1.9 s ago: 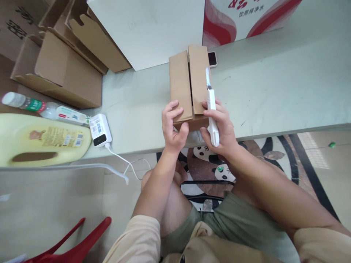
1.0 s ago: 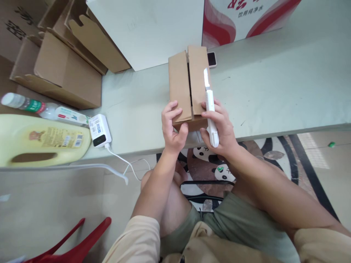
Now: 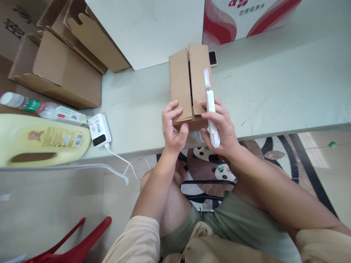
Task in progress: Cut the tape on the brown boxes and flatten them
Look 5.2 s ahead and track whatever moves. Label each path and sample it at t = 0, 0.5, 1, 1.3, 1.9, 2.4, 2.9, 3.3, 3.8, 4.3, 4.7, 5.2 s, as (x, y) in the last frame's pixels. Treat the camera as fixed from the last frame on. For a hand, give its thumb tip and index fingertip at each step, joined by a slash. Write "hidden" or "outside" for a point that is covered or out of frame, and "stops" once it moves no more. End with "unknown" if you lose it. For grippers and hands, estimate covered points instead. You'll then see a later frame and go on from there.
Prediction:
small brown cardboard box: (190, 86) (190, 86) (190, 86) (190, 86) (190, 86) (189, 86) (190, 86) (189, 86) (186, 86) (188, 85) (198, 86) (191, 85)
white utility knife: (211, 110) (211, 110) (211, 110) (211, 110) (210, 110) (211, 110) (211, 110) (210, 110) (222, 109) (226, 107) (215, 110) (221, 105)
left hand: (187, 127)/(182, 111) (186, 126)/(181, 111) (187, 126)/(181, 111) (187, 126)/(181, 110) (186, 126)/(181, 111) (186, 126)/(181, 110) (186, 126)/(181, 110) (186, 126)/(181, 110) (157, 118)/(156, 108) (164, 123)/(151, 103) (195, 128)/(191, 106) (186, 121)/(183, 107)
right hand: (202, 130)/(199, 117) (202, 130)/(199, 117) (201, 131)/(199, 118) (202, 130)/(199, 118) (202, 130)/(199, 118) (202, 130)/(199, 118) (203, 130)/(199, 117) (203, 129)/(199, 116) (209, 129)/(213, 106) (209, 127)/(217, 103) (204, 128)/(205, 112) (210, 126)/(212, 106)

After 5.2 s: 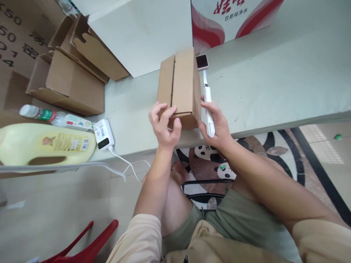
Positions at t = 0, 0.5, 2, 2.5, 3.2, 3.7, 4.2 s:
small brown cardboard box: (179, 88) (173, 88) (203, 86) (203, 88) (198, 92) (208, 92) (208, 92)
white utility knife: (208, 104) (203, 105) (222, 107) (224, 109) (232, 104) (252, 100) (252, 98)
left hand: (178, 121)/(175, 108) (141, 116)/(144, 109) (200, 128)/(203, 113) (199, 128)/(209, 117) (193, 131)/(202, 121) (202, 135)/(210, 128) (205, 134)/(209, 129)
right hand: (200, 124)/(199, 105) (196, 116)/(196, 99) (211, 121)/(212, 109) (214, 118)/(214, 107) (229, 108)/(224, 96) (246, 96)/(234, 93) (249, 98)/(234, 92)

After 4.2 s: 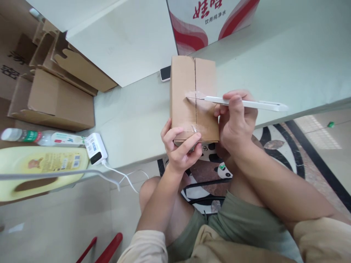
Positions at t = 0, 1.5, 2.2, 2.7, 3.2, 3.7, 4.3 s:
small brown cardboard box: (194, 99) (191, 100) (190, 101) (189, 101) stops
white utility knife: (237, 103) (239, 105) (238, 106) (234, 108) (231, 109) (229, 110) (228, 111)
left hand: (196, 142)/(199, 136) (189, 140)/(194, 134) (187, 139)/(192, 133) (186, 139)/(190, 132) stops
right hand: (234, 103)/(220, 97) (233, 99)/(220, 103) (232, 99)/(220, 104) (228, 103)/(217, 106) (222, 106)/(214, 108) (219, 108)/(212, 109) (217, 109)/(211, 110)

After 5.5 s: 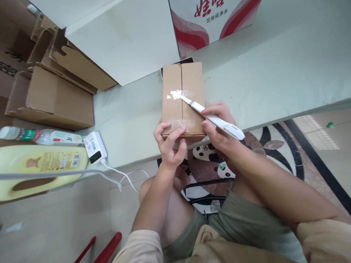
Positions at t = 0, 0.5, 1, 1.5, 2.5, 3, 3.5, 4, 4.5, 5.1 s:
small brown cardboard box: (183, 101) (180, 103) (178, 102) (178, 99) (181, 100) (165, 105) (164, 102) stops
white utility knife: (212, 117) (218, 109) (215, 106) (215, 105) (217, 105) (205, 111) (203, 112) stops
left hand: (181, 138)/(184, 130) (178, 139)/(181, 131) (176, 140)/(162, 127) (176, 145)/(168, 130) (179, 144)/(171, 129) (150, 138)/(147, 133) (137, 133)/(140, 128) (155, 141)/(133, 125) (160, 141)/(151, 121) (158, 140)/(152, 121)
right hand: (201, 122)/(200, 115) (211, 113)/(210, 104) (207, 111)/(208, 100) (205, 118)/(209, 99) (210, 118)/(210, 98) (197, 123)/(197, 107) (194, 122)/(195, 109) stops

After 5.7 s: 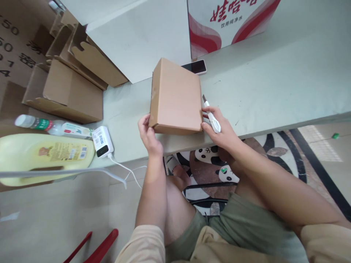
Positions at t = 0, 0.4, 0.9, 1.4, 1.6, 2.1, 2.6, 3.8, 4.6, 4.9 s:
small brown cardboard box: (175, 97) (176, 98) (178, 98) (169, 93) (162, 102) (170, 108) (169, 103) stops
white utility knife: (211, 115) (210, 115) (209, 116) (207, 122) (204, 125) (207, 120) (205, 127) (203, 116) stops
left hand: (150, 127)/(149, 116) (147, 121)/(151, 118) (153, 119)/(159, 118) (151, 138)/(154, 115) (163, 148)/(170, 125) (180, 135)/(177, 119) (174, 131)/(170, 117) (180, 127)/(175, 119) (177, 131)/(178, 117) (177, 131)/(179, 117)
right hand: (201, 125)/(202, 111) (201, 125)/(202, 111) (198, 129)/(201, 110) (198, 128)/(196, 115) (198, 130)/(192, 114) (199, 128)/(196, 114) (195, 132)/(192, 119) (194, 137)/(193, 122) stops

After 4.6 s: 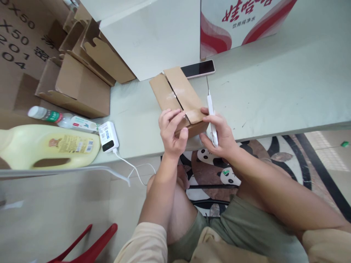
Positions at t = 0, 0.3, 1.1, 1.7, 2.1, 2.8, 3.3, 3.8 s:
small brown cardboard box: (179, 101) (179, 101) (179, 101) (177, 101) (174, 103) (167, 109) stops
white utility knife: (211, 115) (211, 115) (211, 115) (212, 114) (211, 116) (212, 113) (211, 116) (218, 111)
left hand: (185, 129)/(186, 115) (185, 129)/(188, 115) (184, 124)/(187, 117) (182, 129)/(187, 117) (173, 130)/(178, 119) (154, 133)/(162, 125) (134, 123)/(140, 122) (152, 122)/(136, 118)
right hand: (201, 136)/(201, 121) (202, 136)/(201, 121) (202, 136)/(200, 121) (203, 135)/(201, 120) (203, 135)/(201, 118) (202, 130)/(202, 112) (202, 128)/(202, 110) (206, 127)/(209, 111)

